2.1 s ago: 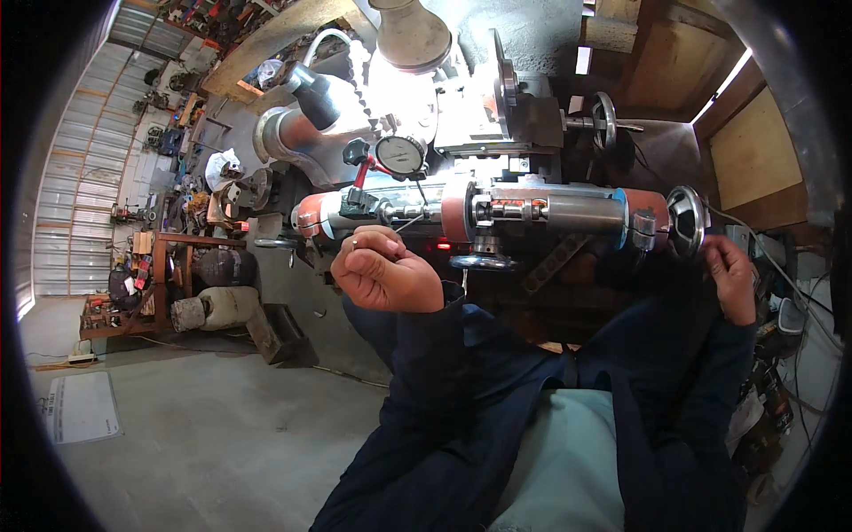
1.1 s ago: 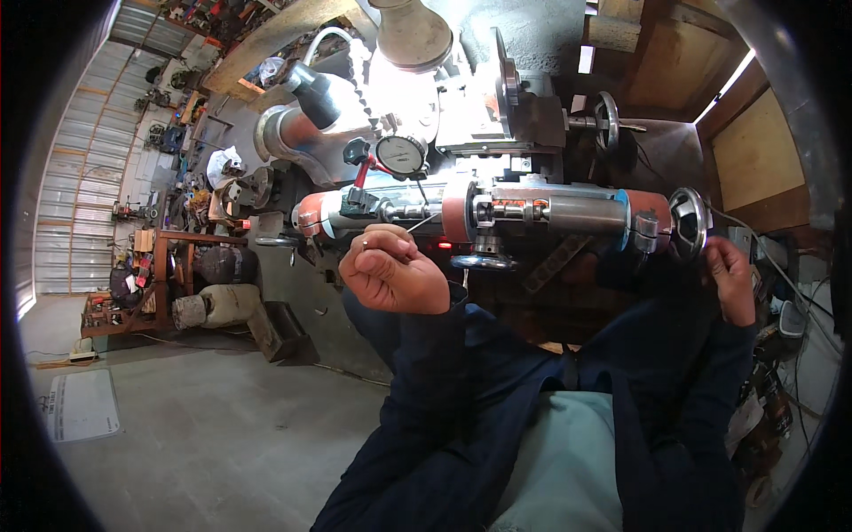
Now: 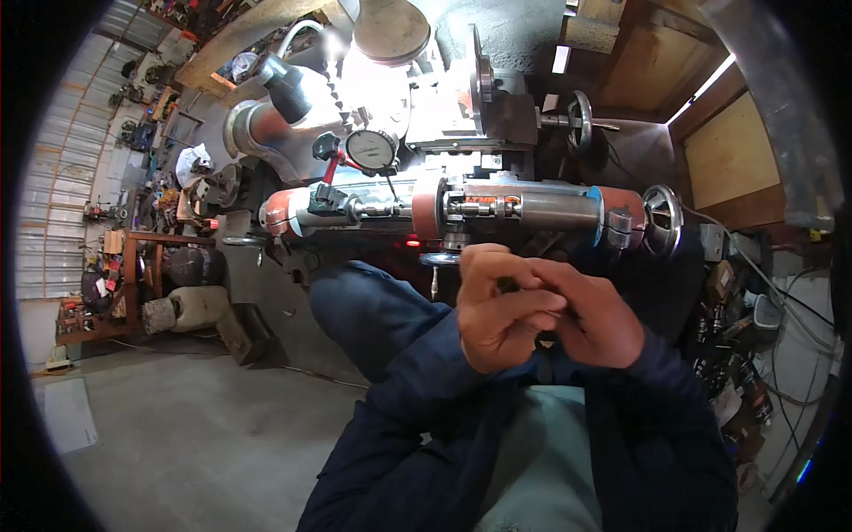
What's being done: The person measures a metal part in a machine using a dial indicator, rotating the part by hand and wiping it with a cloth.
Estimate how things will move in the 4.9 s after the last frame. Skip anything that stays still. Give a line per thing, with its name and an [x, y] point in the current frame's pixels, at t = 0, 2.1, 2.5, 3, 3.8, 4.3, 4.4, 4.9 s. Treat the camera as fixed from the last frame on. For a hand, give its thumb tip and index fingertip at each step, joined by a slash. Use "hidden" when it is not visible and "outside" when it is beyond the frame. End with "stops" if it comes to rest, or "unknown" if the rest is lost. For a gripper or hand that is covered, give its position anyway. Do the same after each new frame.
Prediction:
small metal hex key: [543, 309] [468, 193] [471, 189] [470, 188] [466, 184] [470, 167] [491, 150] hidden
steel camshaft: [465, 206] [419, 203] [418, 203] [419, 203] [415, 203] [422, 200] [419, 202] [434, 197]
left hand: [542, 301]/[523, 281] [418, 220]/[413, 195] [416, 219]/[412, 194] [415, 219]/[411, 191] [410, 223]/[407, 202] [416, 215]/[418, 191] [414, 213]/[418, 205] [384, 222]/[413, 221]
right hand: [549, 298]/[524, 273] [473, 180]/[468, 176] [476, 179]/[474, 176] [476, 181]/[476, 179] [479, 181]/[472, 179] [473, 165]/[470, 161] [487, 151]/[490, 142] [687, 228]/[681, 215]

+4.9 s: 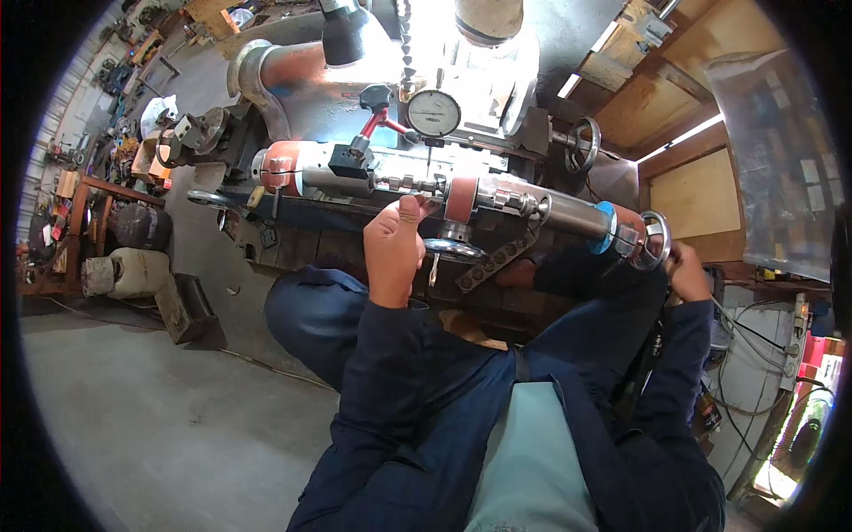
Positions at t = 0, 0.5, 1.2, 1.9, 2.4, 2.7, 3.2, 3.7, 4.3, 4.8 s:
small metal hex key: hidden hidden hidden [590, 149] [495, 183] [495, 181] [491, 184] [493, 179] stops
left hand: [406, 195]/[424, 202] [394, 195]/[408, 202] [412, 196]/[409, 192] [437, 186]/[427, 179] [438, 201]/[434, 171] [438, 202]/[433, 172] [437, 201]/[431, 174] [440, 200]/[432, 172] [432, 193]/[427, 165] [433, 196]/[430, 169]
right hand: [662, 252]/[657, 241] [671, 247]/[666, 243] [648, 270]/[644, 266] [599, 154]/[598, 149] [505, 178]/[502, 171] [502, 175]/[501, 174] [500, 182]/[500, 175] [505, 175]/[501, 172] [506, 180]/[497, 173] [510, 171]/[505, 168]

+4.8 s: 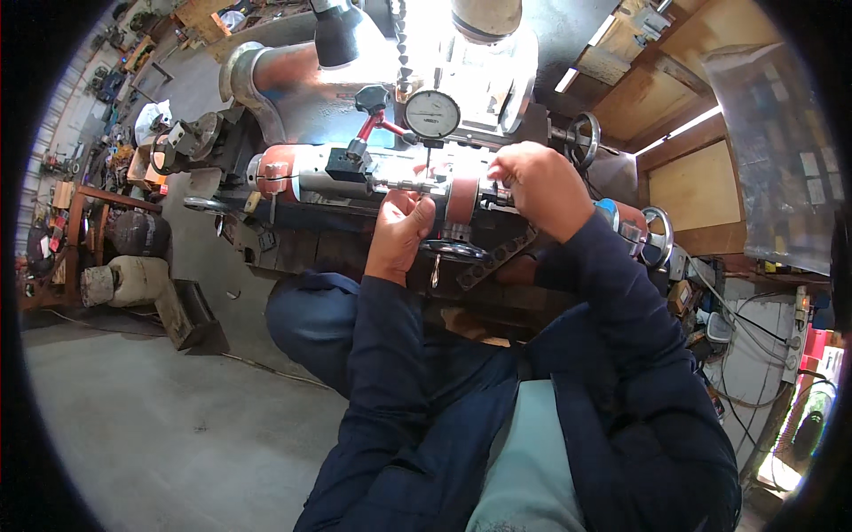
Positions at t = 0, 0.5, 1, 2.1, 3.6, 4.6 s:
steel camshaft: [429, 188] [430, 186] [417, 190] [417, 190] [418, 192] [409, 189]
left hand: [432, 196]/[429, 169] [431, 191]/[425, 188] [395, 192]/[408, 200] [404, 195]/[407, 196] [403, 204]/[404, 211] [410, 220]/[396, 215]
right hand: [510, 170]/[504, 166] [684, 219]/[685, 214] [663, 216]/[656, 217] [648, 254]/[644, 247] [655, 218]/[644, 218] [654, 219]/[646, 217]

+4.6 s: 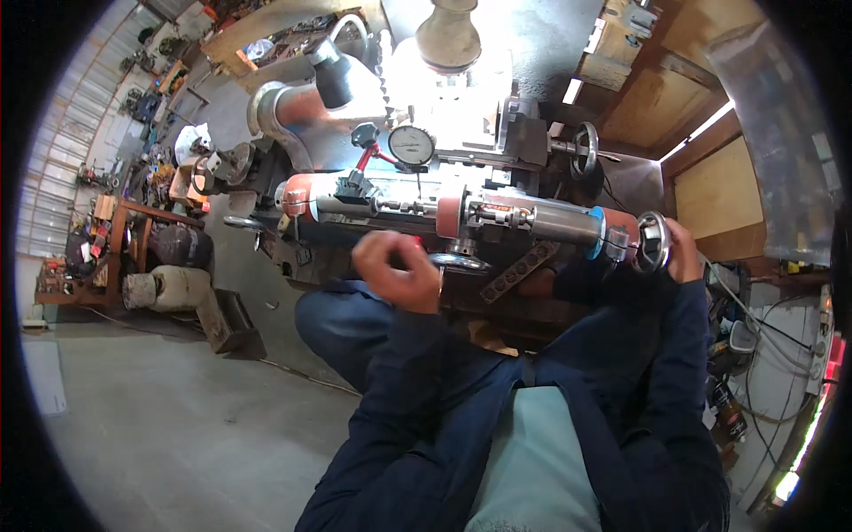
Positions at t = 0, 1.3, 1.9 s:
left hand: [403, 237]/[389, 233] [464, 218]/[446, 186] [645, 327]/[633, 322]
right hand: [660, 225]/[653, 223] [591, 347]/[628, 285] [696, 362]/[696, 367]

